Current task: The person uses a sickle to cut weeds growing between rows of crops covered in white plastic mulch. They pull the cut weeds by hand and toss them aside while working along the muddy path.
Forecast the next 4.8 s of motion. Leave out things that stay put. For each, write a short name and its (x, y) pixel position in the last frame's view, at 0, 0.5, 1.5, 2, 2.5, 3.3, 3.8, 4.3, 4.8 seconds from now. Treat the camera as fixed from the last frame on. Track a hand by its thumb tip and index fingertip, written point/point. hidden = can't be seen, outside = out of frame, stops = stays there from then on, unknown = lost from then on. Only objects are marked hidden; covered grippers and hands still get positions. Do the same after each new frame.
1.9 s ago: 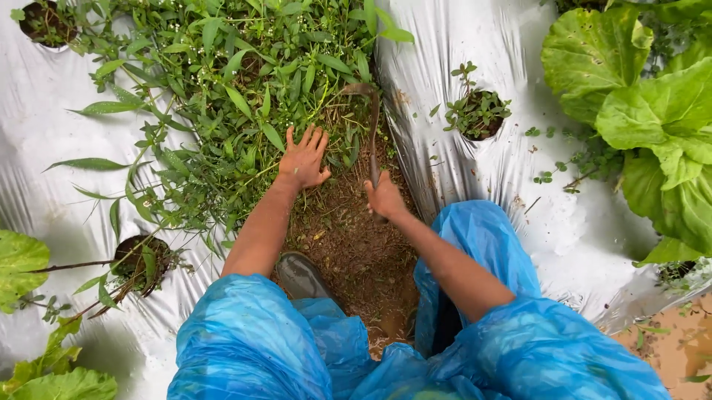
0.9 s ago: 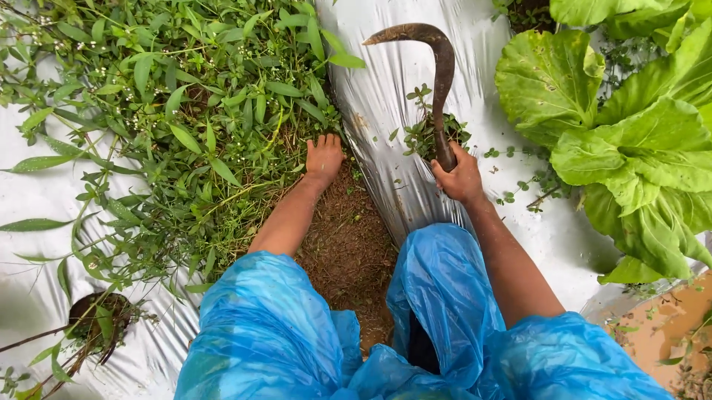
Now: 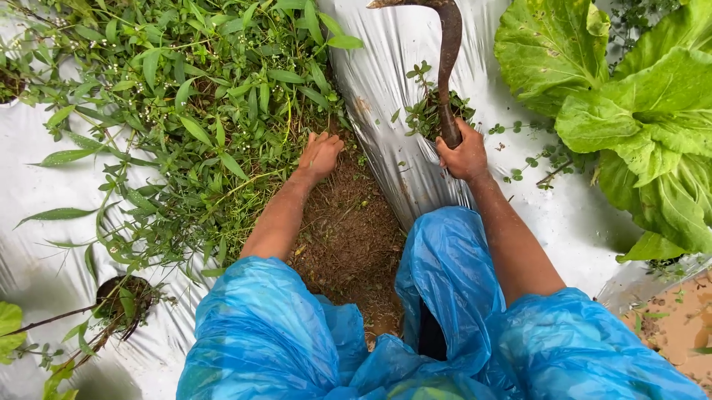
curved metal sickle: (447, 62) (447, 59) (446, 64) (447, 66) (449, 65) (451, 76) (451, 78) (447, 79) (356, 173)
left hand: (335, 150)/(338, 151) (334, 151)/(344, 133) (337, 148)/(338, 151) (360, 167)/(353, 152) (346, 158)/(347, 154) (336, 168)/(332, 171) (314, 167)/(316, 164) (295, 176)/(309, 160) (307, 175)/(304, 169)
right hand: (438, 137)/(439, 138) (437, 138)/(439, 134) (436, 137)/(438, 135) (437, 137)/(437, 135) (438, 137)/(439, 135) (440, 136)/(442, 136) (442, 135)/(443, 136) (436, 129)/(450, 132) (339, 220)/(345, 220)

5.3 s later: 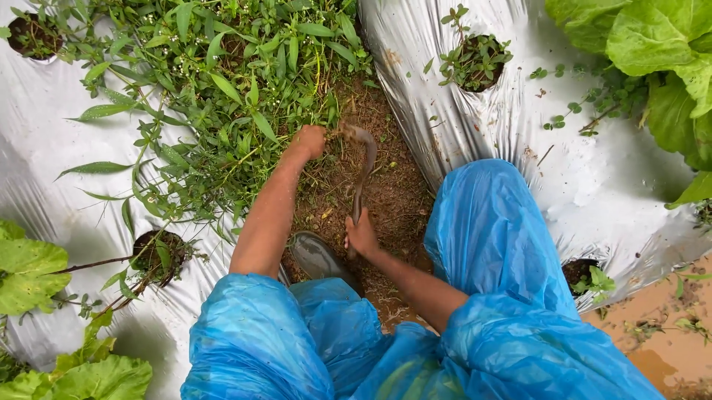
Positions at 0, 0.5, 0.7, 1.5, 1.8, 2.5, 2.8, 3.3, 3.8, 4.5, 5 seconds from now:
curved metal sickle: (366, 170) (402, 117) (351, 168) (336, 165) (352, 147) (359, 135) (339, 128) (352, 134) (341, 134) stops
left hand: (327, 140)/(324, 141) (306, 162)/(303, 160) (300, 170)/(298, 170) (310, 153)/(299, 115) (315, 162)/(290, 135) (322, 183)/(300, 167) (309, 189)/(292, 155) (306, 184)/(291, 141) (306, 180)/(281, 133) (307, 180)/(282, 134) (305, 180)/(286, 140)
right hand: (349, 215)/(352, 212) (370, 169)/(377, 167) (339, 213)/(351, 204) (335, 202)/(338, 198) (349, 197)/(352, 195) (356, 184)/(361, 184) (347, 173)/(352, 172) (360, 181)/(364, 180) (350, 172)/(355, 168) (349, 180)/(356, 169) (351, 187)/(349, 180)

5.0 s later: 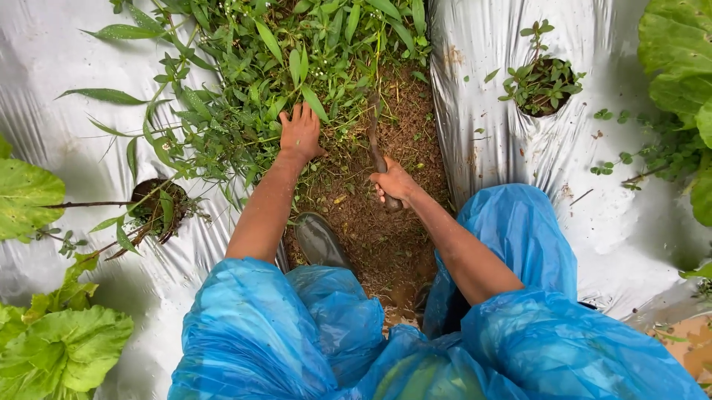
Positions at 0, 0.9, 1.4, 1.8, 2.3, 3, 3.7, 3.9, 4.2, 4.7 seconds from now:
curved metal sickle: (373, 124) (372, 136) (393, 125) (450, 58) (490, 31) (507, 31) (511, 34) (510, 33) (505, 35) (423, 84)
left hand: (324, 159)/(314, 113) (318, 152)/(300, 108) (323, 156)/(319, 111) (368, 144)/(373, 108) (392, 105)/(381, 82) (353, 111)/(355, 88) (367, 97)/(349, 80) (363, 91)/(345, 82) (362, 80)/(358, 80) (354, 97)/(345, 111)
right hand: (374, 179)/(372, 171) (366, 190)/(376, 176) (379, 185)/(384, 178) (451, 122)/(463, 112) (501, 114)/(510, 100) (507, 115)/(516, 99) (510, 114)/(519, 99) (509, 113)/(518, 98) (504, 112)/(514, 98) (419, 148)/(426, 141)

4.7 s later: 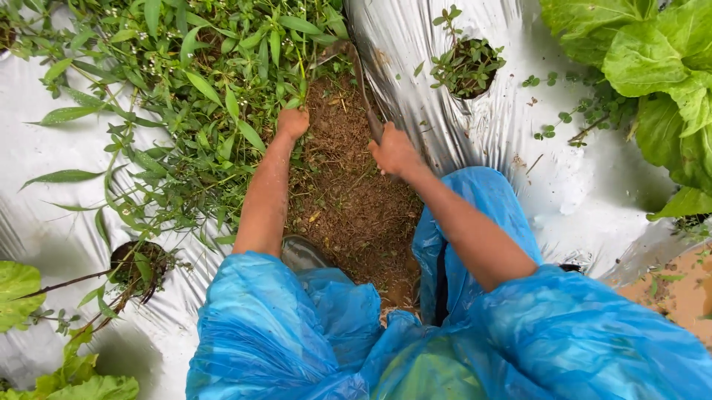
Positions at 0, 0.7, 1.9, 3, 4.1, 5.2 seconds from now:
curved metal sickle: (362, 87) (363, 93) (335, 118) (295, 152) (302, 80) (307, 169)
left hand: (311, 110)/(307, 126) (304, 101)/(299, 95) (267, 167)/(245, 149) (261, 160)/(247, 130) (251, 156)/(228, 151) (270, 178)/(265, 139)
right hand: (373, 148)/(381, 139) (346, 151)/(354, 144) (338, 179)/(343, 171) (310, 203)/(316, 205) (298, 153)/(304, 146) (328, 221)/(338, 203)

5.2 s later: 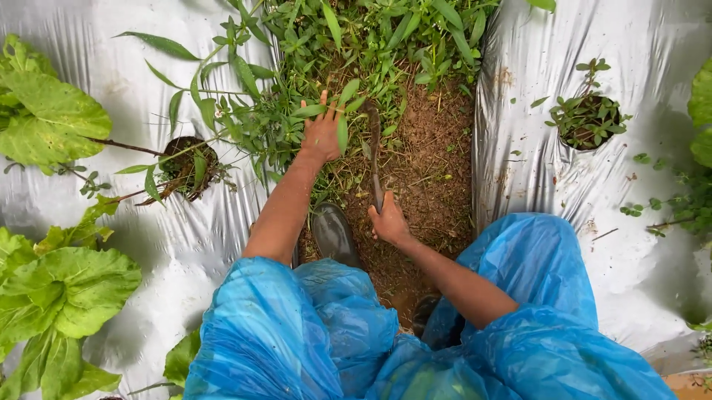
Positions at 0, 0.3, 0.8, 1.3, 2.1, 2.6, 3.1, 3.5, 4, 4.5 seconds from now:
curved metal sickle: (375, 150) (387, 136) (378, 145) (394, 137) (417, 82) (384, 159) (384, 182) (438, 110) (398, 152) (367, 159)
left hand: (331, 142)/(345, 104) (363, 140)/(336, 103) (338, 132)/(336, 128) (364, 134)/(341, 115) (345, 145)/(333, 138) (345, 150)/(333, 140) (344, 159)/(339, 140) (346, 164)/(340, 142) (329, 149)/(319, 124) (330, 152)/(317, 124)
right hand: (374, 207)/(386, 195) (382, 197)/(396, 184) (378, 208)/(383, 200) (387, 187)/(390, 187) (396, 142)/(400, 139) (382, 207)/(389, 199) (378, 231)/(384, 220) (400, 164)/(404, 162) (383, 206)/(388, 204) (364, 202)/(371, 194)

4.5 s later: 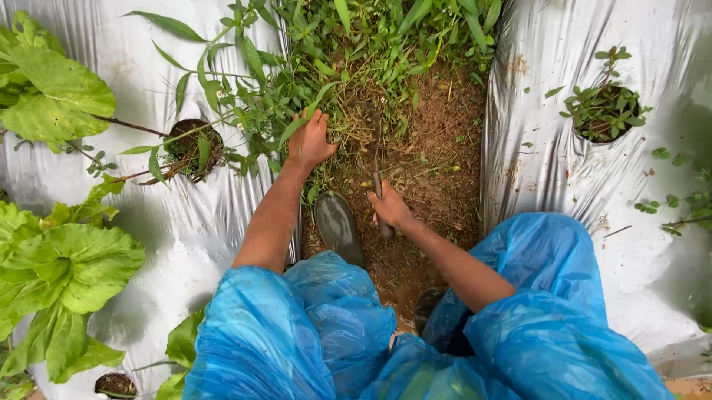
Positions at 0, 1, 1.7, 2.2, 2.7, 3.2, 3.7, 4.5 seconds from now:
curved metal sickle: (376, 150) (378, 149) (395, 130) (424, 61) (382, 132) (375, 172) (366, 177) (374, 148)
left hand: (339, 142)/(327, 114) (345, 146)/(334, 119) (337, 135)/(329, 99) (336, 136)/(326, 114) (331, 143)/(329, 125) (328, 140)/(330, 126) (327, 151)/(327, 139) (329, 155)/(330, 136)
right hand: (372, 194)/(379, 186) (380, 192)/(383, 194) (392, 186)/(400, 186) (395, 131)/(399, 132) (381, 182)/(387, 182) (370, 221)/(375, 223) (372, 221)/(377, 217) (373, 195)/(378, 195)

